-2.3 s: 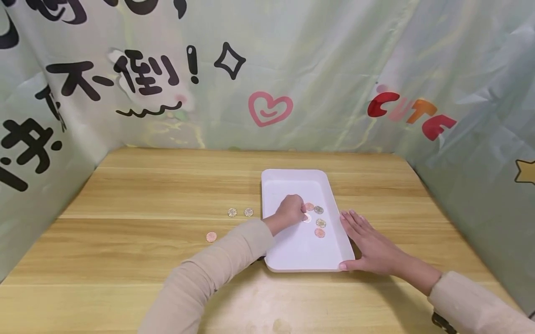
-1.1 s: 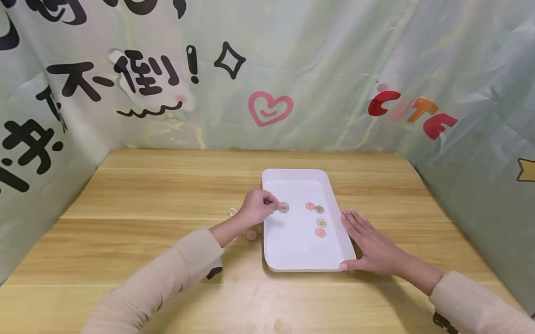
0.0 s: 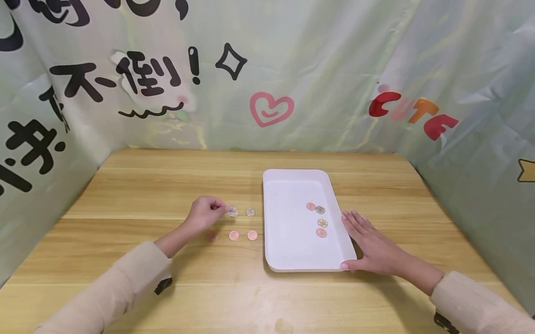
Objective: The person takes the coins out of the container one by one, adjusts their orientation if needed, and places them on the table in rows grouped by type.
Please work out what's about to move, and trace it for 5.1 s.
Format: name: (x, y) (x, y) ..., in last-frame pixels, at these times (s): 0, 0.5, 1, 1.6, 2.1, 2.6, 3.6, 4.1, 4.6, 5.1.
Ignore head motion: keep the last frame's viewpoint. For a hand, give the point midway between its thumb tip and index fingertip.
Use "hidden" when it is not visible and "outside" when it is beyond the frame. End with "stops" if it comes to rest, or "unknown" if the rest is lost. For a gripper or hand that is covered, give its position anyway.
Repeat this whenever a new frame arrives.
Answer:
silver coin: (232, 212) (215, 214) (215, 216) hidden hidden (216, 216) stops
left hand: (230, 212) (214, 216) (214, 217) (232, 198) (261, 199) (287, 201) (325, 228) (327, 233) stops

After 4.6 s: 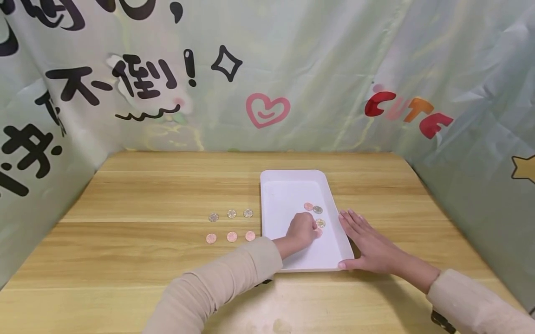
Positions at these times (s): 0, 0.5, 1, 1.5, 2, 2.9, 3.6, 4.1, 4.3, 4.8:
copper coin: (317, 233) (317, 232) (316, 228) (305, 218) (281, 212) (239, 211) (208, 220) (190, 239) stops
left hand: (323, 234) (322, 234) (317, 228) (305, 219) (281, 214) (238, 213) (206, 224) (189, 242) (187, 243) (185, 240)

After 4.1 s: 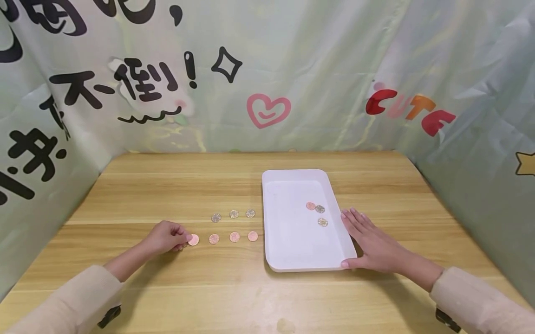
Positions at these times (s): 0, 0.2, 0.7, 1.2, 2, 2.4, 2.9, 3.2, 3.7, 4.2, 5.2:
left hand: (192, 242) (190, 244) (188, 241) (211, 220) (263, 209) (287, 211) (311, 207) (321, 203) (327, 215) (328, 221) (327, 224)

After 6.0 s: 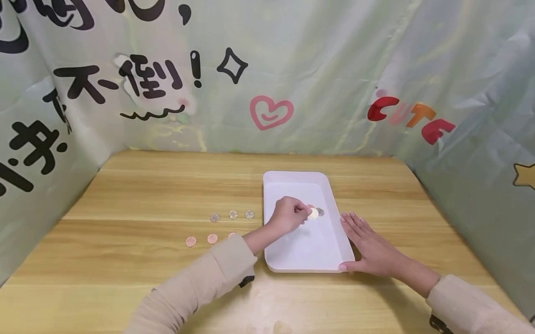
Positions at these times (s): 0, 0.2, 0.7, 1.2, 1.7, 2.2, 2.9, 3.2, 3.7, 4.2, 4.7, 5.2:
pale gold-tinted coin: (313, 213) (305, 210) (281, 205) (259, 205) (239, 208) (218, 209) (196, 216) stops
left hand: (314, 215) (306, 211) (283, 206) (260, 208) (240, 211) (217, 212) (195, 221) (195, 224) (201, 210) (230, 199) (264, 189) (299, 172)

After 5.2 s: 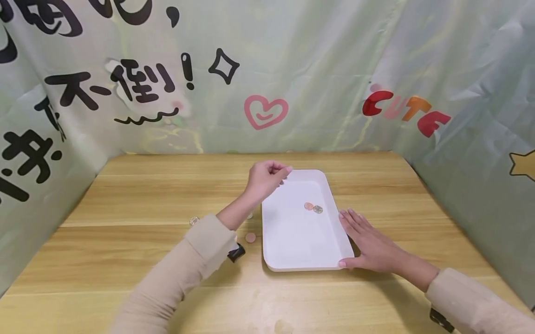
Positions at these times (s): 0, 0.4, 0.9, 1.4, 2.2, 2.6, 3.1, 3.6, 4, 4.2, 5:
copper coin: (308, 206) (308, 206) (308, 206) (309, 207) (307, 207) (308, 199) (304, 196) (296, 196) (278, 201) (266, 206) (218, 218)
left hand: (294, 171) (319, 167) (319, 190) (315, 206) (311, 205) (312, 198) (307, 196) (297, 195) (278, 202) (267, 207) (217, 219)

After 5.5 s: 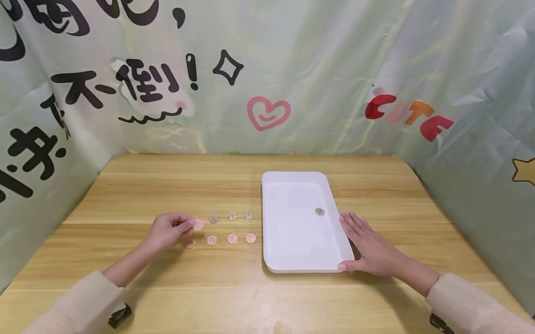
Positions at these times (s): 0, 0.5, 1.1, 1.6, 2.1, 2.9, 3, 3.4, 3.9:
copper coin: (198, 224) (173, 242) (166, 246) stops
left hand: (196, 226) (171, 244) (163, 247) (176, 225) (207, 211) (253, 194) (260, 192) (287, 184) (317, 166)

